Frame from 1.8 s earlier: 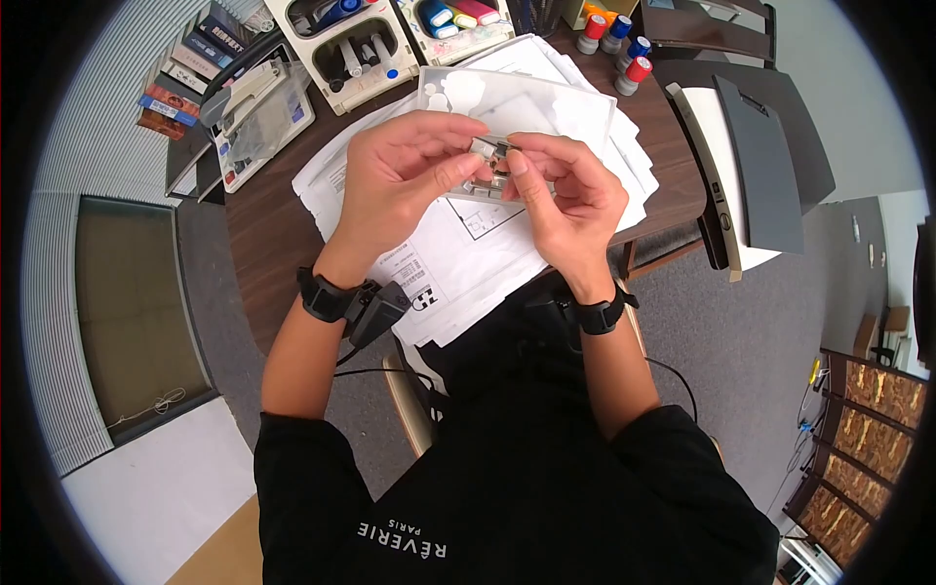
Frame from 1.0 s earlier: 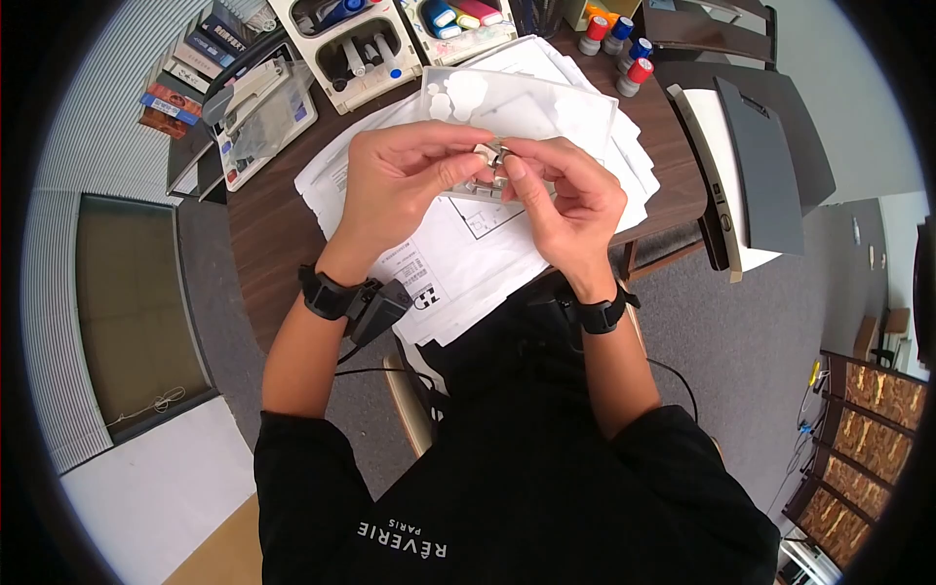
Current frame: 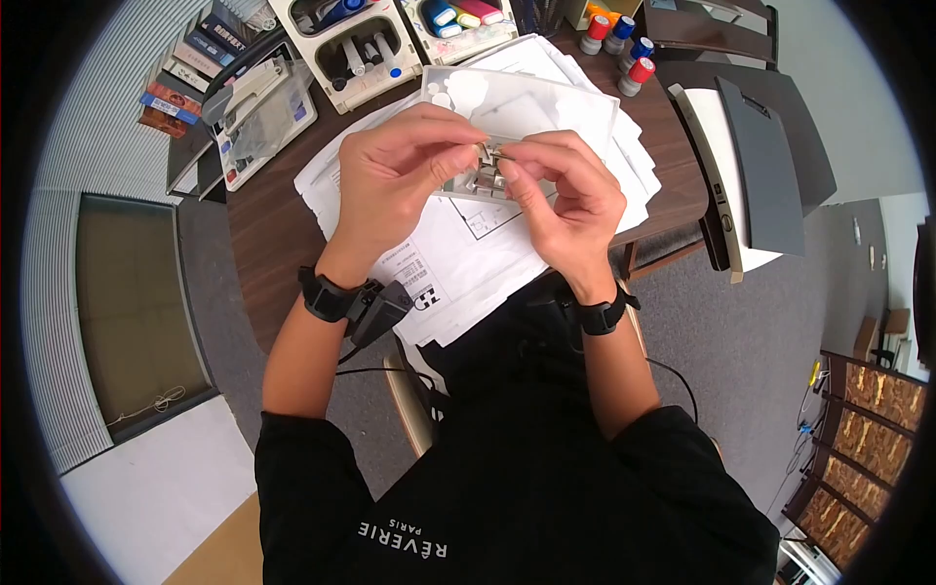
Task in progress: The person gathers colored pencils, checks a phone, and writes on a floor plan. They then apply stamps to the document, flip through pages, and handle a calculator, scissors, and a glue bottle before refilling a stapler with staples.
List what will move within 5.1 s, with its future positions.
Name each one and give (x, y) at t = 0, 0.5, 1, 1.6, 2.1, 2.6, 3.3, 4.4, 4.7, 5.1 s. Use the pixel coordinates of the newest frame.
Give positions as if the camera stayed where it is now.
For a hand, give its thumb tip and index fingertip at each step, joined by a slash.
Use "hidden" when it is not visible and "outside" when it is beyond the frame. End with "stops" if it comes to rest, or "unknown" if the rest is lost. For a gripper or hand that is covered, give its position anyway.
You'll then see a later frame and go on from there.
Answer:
short silver staple strip: (484, 151) (486, 152) (487, 147) (489, 149) (489, 154) (491, 156) (492, 161) (484, 170) (486, 168) (494, 164)
left hand: (470, 155)/(480, 137) (474, 162)/(483, 137) (472, 159)/(480, 133) (472, 152)/(480, 131) (479, 163)/(485, 143) (481, 173)/(484, 149) (486, 179)/(488, 159) (485, 179)/(481, 173) (485, 177)/(482, 169) (490, 177)/(490, 165)

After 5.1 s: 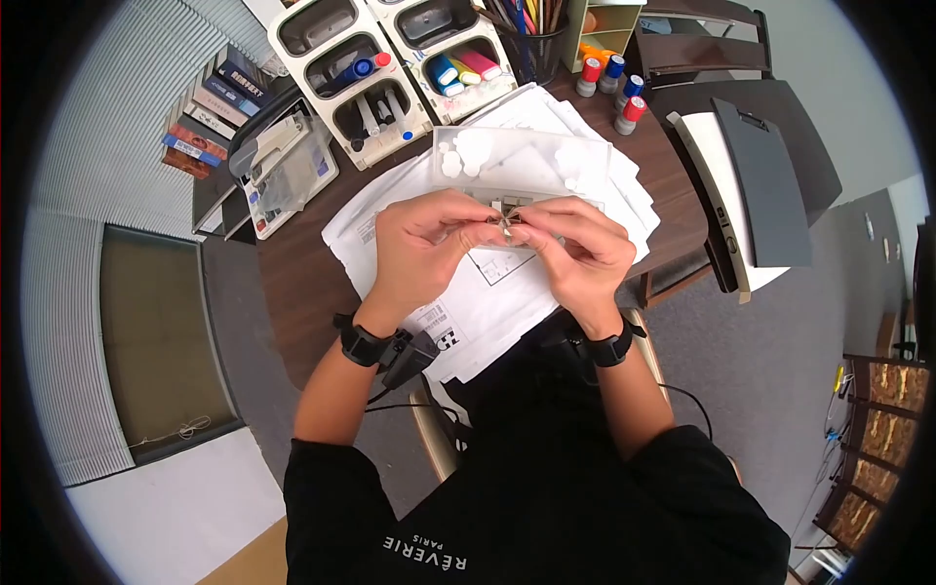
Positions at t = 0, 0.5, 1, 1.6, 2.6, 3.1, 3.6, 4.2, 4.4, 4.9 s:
left hand: (496, 232)/(496, 221) (488, 226)/(493, 217) (491, 225)/(499, 209) (478, 219)/(488, 214) (492, 228)/(492, 216) (495, 231)/(497, 229) (496, 229)/(500, 228) (488, 219)/(499, 206) stops

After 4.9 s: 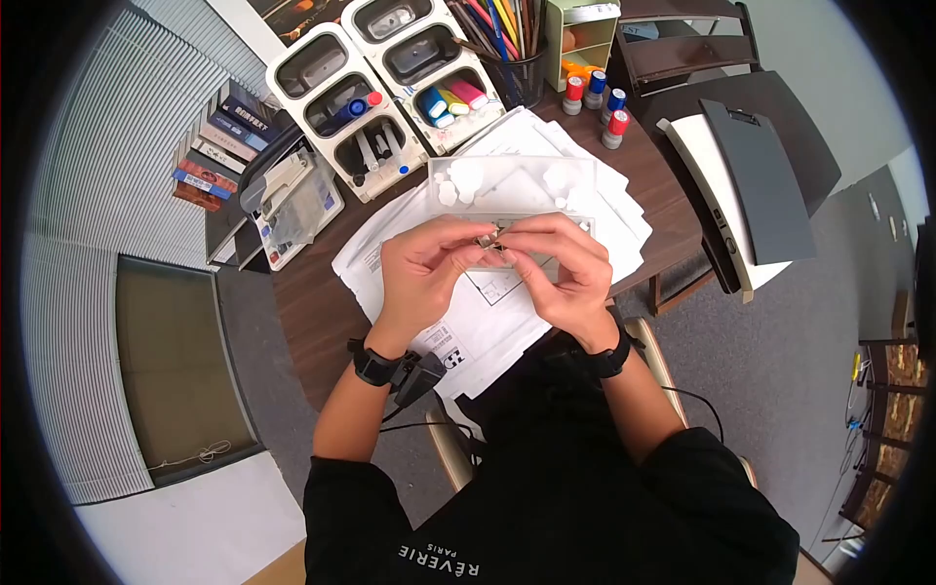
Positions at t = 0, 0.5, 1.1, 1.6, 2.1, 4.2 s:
short silver staple strip: (486, 241) (488, 243) (489, 243) (490, 237) (443, 201) hidden
short silver staple strip: (499, 240) (500, 241) (499, 238) (499, 243) (543, 223) (551, 241)
left hand: (478, 249)/(490, 229) (483, 251)/(496, 227) (483, 252)/(494, 229) (473, 247)/(480, 232) (437, 215)/(438, 196) unknown
right hand: (511, 252)/(506, 240) (509, 254)/(505, 242) (508, 254)/(506, 242) (507, 252)/(507, 239) (551, 232)/(551, 218) (567, 246)/(565, 237)

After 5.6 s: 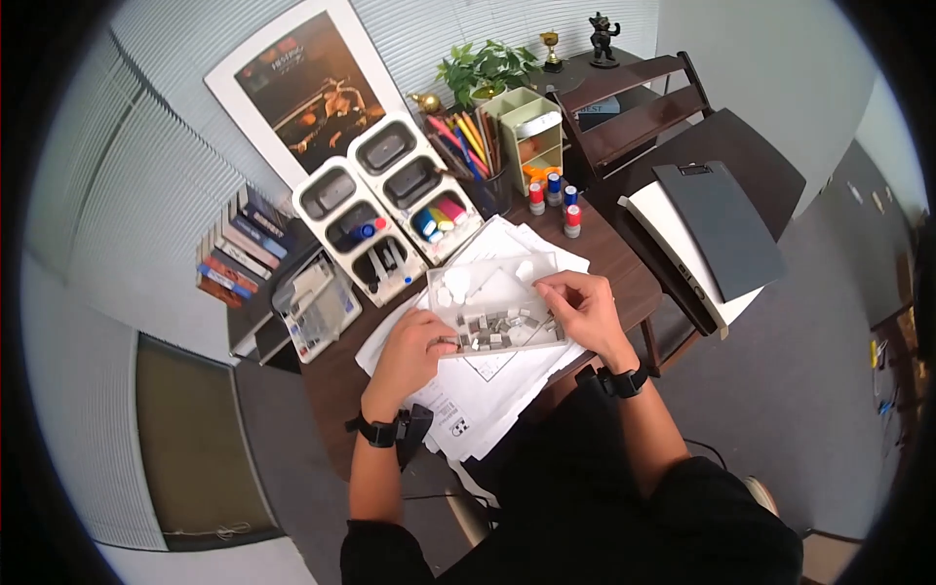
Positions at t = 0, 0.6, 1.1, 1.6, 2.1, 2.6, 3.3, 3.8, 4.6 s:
left hand: (449, 348)/(451, 336) (468, 339)/(481, 313) (488, 338)/(497, 317) (508, 343)/(524, 322) (487, 329)/(496, 319) (435, 323)/(437, 313) (340, 279)/(338, 273) (345, 284)/(341, 278) (348, 282)/(345, 276)
right hand: (543, 291)/(542, 287) (547, 303)/(546, 301) (547, 302)/(548, 300) (548, 304)/(547, 304) (548, 303)/(547, 301) (565, 282)/(562, 279) (599, 214)/(596, 189) (572, 212)/(573, 197) (575, 228)/(572, 208)

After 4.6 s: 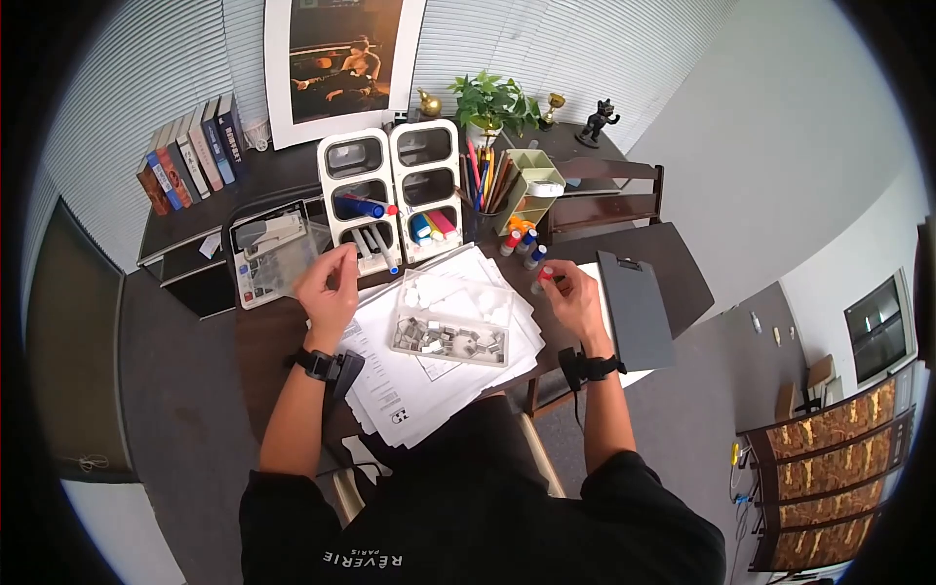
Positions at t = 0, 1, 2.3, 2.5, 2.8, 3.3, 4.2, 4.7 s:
gray and white stapler: (272, 237) (272, 237) (279, 231) (277, 236) (286, 272) (365, 350) (371, 372) (394, 375)
left hand: (351, 253)/(350, 246) (339, 245)/(339, 244) (276, 243)/(270, 227) (275, 244)/(266, 226) (284, 284)/(274, 263) (373, 348)/(360, 321) (358, 362)/(355, 345) (366, 395)/(378, 360)
right hand: (545, 282)/(548, 267) (455, 250)/(457, 227) (542, 327)/(539, 328) (541, 327)/(539, 328) (543, 329)/(542, 329) (548, 330)/(548, 330) (492, 356)/(496, 333) (454, 392)/(454, 373)

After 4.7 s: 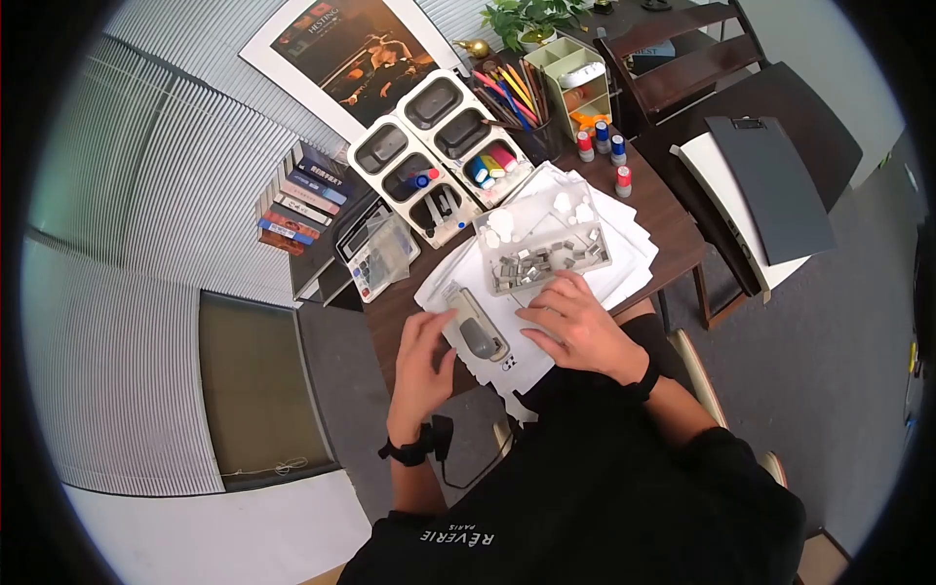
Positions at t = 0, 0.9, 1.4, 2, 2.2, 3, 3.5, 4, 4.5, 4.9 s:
gray and white stapler: (477, 328) (490, 325) (477, 334) (482, 331) (489, 336) (503, 329) (505, 326) (495, 324) (492, 325) (486, 339)
clear plastic staple box: (543, 241) (543, 241) (543, 241) (543, 241) (543, 241) (533, 244) (528, 245) (525, 246) (501, 258) (501, 258)
left hand: (455, 352)/(454, 318) (481, 328)/(467, 310) (425, 352)/(423, 340) (437, 345)/(426, 330) (458, 345)/(437, 330) (505, 337)/(476, 323) (509, 334)/(478, 322) (495, 332)/(463, 322) (495, 332)/(462, 323) (461, 346)/(425, 336)
right hand: (533, 334)/(525, 315) (540, 338)/(539, 313) (537, 333)/(535, 309) (535, 332)/(528, 304) (539, 319)/(534, 293) (569, 264)/(562, 258) (571, 260)/(564, 252) (566, 258)/(564, 253) (515, 328)/(510, 309) (525, 335)/(523, 320)

